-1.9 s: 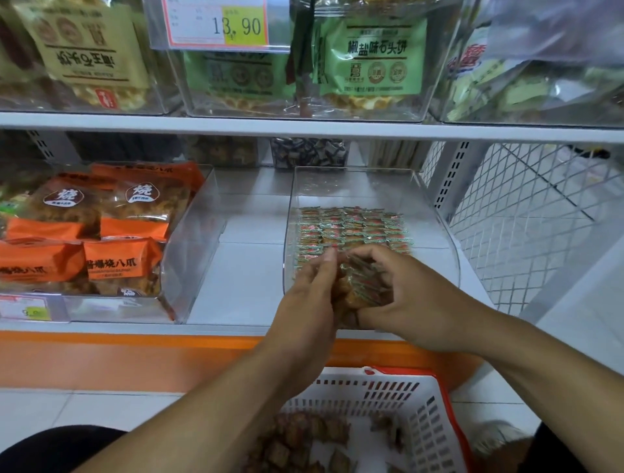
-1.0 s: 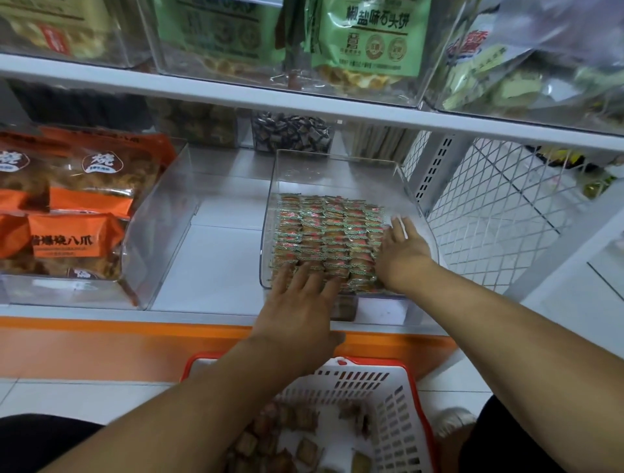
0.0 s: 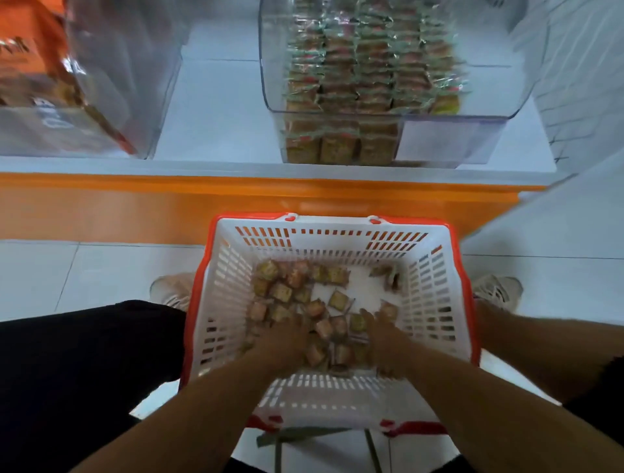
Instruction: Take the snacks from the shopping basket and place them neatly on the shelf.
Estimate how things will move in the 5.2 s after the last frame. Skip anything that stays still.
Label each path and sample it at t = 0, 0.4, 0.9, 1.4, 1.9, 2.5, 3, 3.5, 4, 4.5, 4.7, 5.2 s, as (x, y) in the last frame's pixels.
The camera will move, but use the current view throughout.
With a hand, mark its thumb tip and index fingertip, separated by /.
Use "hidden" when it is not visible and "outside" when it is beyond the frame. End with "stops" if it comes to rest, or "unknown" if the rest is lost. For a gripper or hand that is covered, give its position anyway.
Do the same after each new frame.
handful of small wrapped snacks: (330, 346) (335, 332) (336, 329) (331, 306) hidden hidden hidden hidden hidden hidden hidden outside
left hand: (311, 346)/(310, 312) (320, 349)/(328, 303) (332, 357)/(330, 319) (324, 331)/(331, 319) (342, 227)/(356, 220) (348, 127)/(344, 142) (349, 123)/(376, 127) (340, 87)/(357, 84) (354, 113)/(355, 104) (328, 137)/(333, 78) (333, 123)/(331, 61) (340, 88)/(335, 36)
right hand: (364, 341)/(369, 308) (343, 356)/(347, 336) (341, 356)/(340, 328) (337, 332)/(325, 318) (354, 278)/(338, 227) (356, 234)/(335, 133) (377, 133)/(395, 54) (444, 25)/outside (396, 113)/(373, 43) (397, 96)/(335, 113) (395, 85)/(332, 104) (448, 68)/outside

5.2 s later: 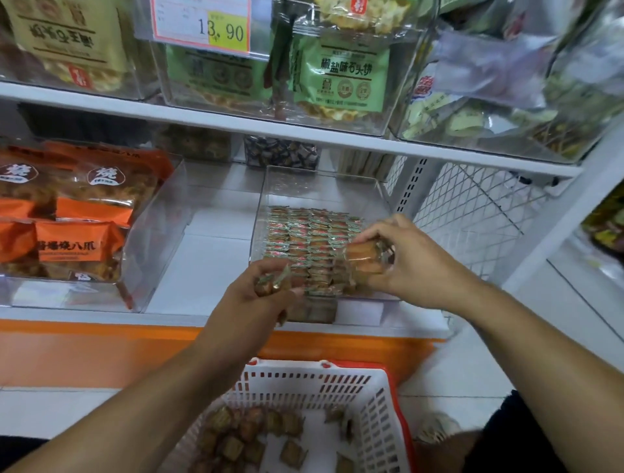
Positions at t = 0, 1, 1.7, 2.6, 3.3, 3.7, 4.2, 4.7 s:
handful of small wrapped snacks: (275, 285) (285, 282) (289, 285) (292, 289) (295, 291) (297, 296) (290, 288) (297, 258)
left hand: (297, 289)/(295, 262) (309, 291)/(301, 267) (315, 295)/(307, 270) (316, 290)/(306, 273) (303, 258)/(333, 275) (272, 237)/(324, 274) (266, 239)/(303, 250) (267, 210)/(276, 205)
right hand: (358, 280)/(353, 242) (390, 281)/(385, 283) (377, 280)/(376, 283) (382, 282)/(370, 280) (307, 289)/(293, 274) (311, 289)/(304, 272) (300, 282)/(300, 282) (285, 266)/(285, 250)

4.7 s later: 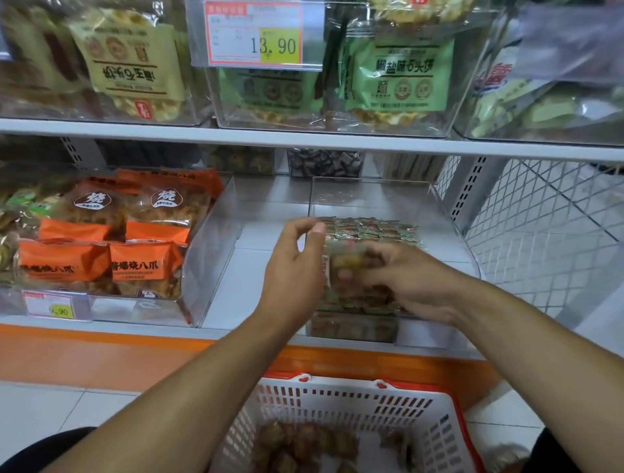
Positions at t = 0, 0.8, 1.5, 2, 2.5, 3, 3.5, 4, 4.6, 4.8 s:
handful of small wrapped snacks: (351, 273) (327, 209) (325, 215) stops
handful of yellow and orange wrapped snacks: hidden hidden outside outside outside outside outside outside (330, 472) (338, 418)
left hand: (319, 223)/(326, 217) (343, 266)/(342, 240) (298, 471)/(292, 453) outside outside outside outside outside outside/(339, 455) (335, 415)/(345, 383)
right hand: (339, 281)/(336, 264) (336, 215)/(339, 200) (319, 314)/(310, 319) outside outside outside outside outside outside (352, 439)/(340, 412)

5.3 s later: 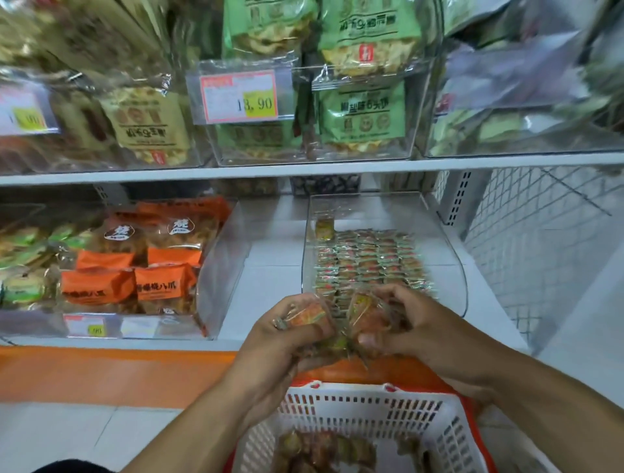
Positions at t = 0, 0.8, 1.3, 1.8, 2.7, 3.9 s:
handful of yellow and orange wrapped snacks: (339, 322) (328, 298) (330, 307) (337, 313) (338, 301) (354, 310)
left hand: (327, 342)/(330, 310) (327, 314)/(332, 295) (328, 323)/(333, 299) (333, 334)/(345, 311) (336, 322)/(343, 308) (344, 338)/(356, 322)
right hand: (358, 345)/(359, 291) (354, 282)/(337, 278) (361, 306)/(341, 287) (376, 309)/(351, 289) (359, 288)/(353, 266) (369, 278)/(359, 268)

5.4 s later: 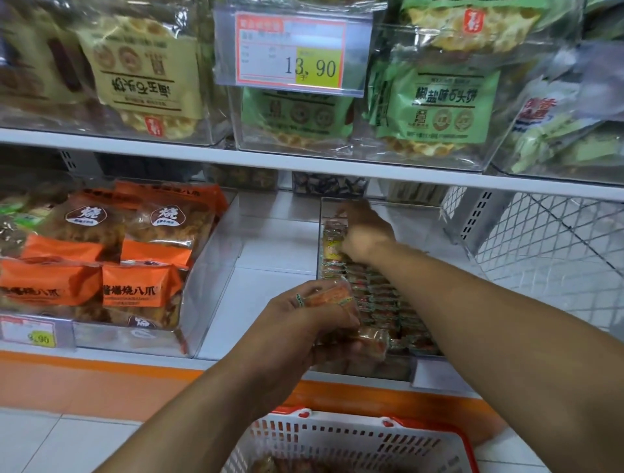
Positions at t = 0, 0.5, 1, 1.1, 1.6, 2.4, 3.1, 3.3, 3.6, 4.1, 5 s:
handful of yellow and orange wrapped snacks: (343, 317) (343, 318) (350, 330) (349, 326) (343, 324) (359, 328) (317, 314) (314, 307) (314, 302) (344, 334) (370, 335)
left hand: (356, 323)/(362, 294) (355, 320)/(361, 298) (352, 326)/(358, 313) (351, 323)/(358, 309) (358, 329)/(348, 290) (360, 350)/(361, 326) (341, 320)/(339, 297) (338, 314)/(338, 293) (339, 304)/(334, 284) (367, 365)/(353, 301) (357, 344)/(357, 309)
right hand: (338, 249)/(339, 210) (334, 252)/(344, 232) (385, 279)/(381, 261) (400, 283)/(396, 264) (392, 328)/(362, 301) (384, 321)/(370, 291) (339, 278)/(348, 254) (334, 261)/(341, 231) (340, 262)/(348, 224) (361, 336)/(348, 312) (393, 343)/(391, 312)

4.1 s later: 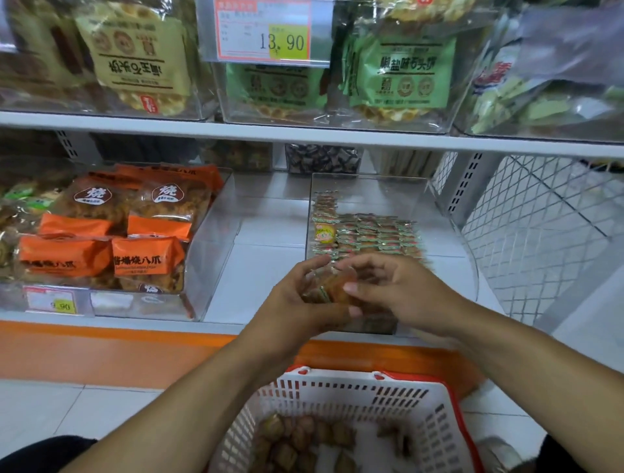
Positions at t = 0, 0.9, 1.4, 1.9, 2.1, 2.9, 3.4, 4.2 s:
handful of yellow and orange wrapped snacks: (330, 287) (351, 284) (355, 294) (370, 309) (365, 304) (349, 251) (326, 251) (325, 250)
left hand: (351, 313)/(339, 261) (342, 296)/(344, 269) (349, 300)/(350, 268) (343, 325)/(365, 285) (328, 319)/(354, 272) (331, 264)/(319, 226) (334, 275)/(333, 243) (298, 447)/(298, 434)
right hand: (346, 290)/(334, 271) (371, 291)/(369, 264) (374, 307)/(360, 253) (387, 333)/(364, 292) (387, 319)/(372, 292) (336, 268)/(351, 236) (335, 260)/(348, 214) (311, 395)/(309, 404)

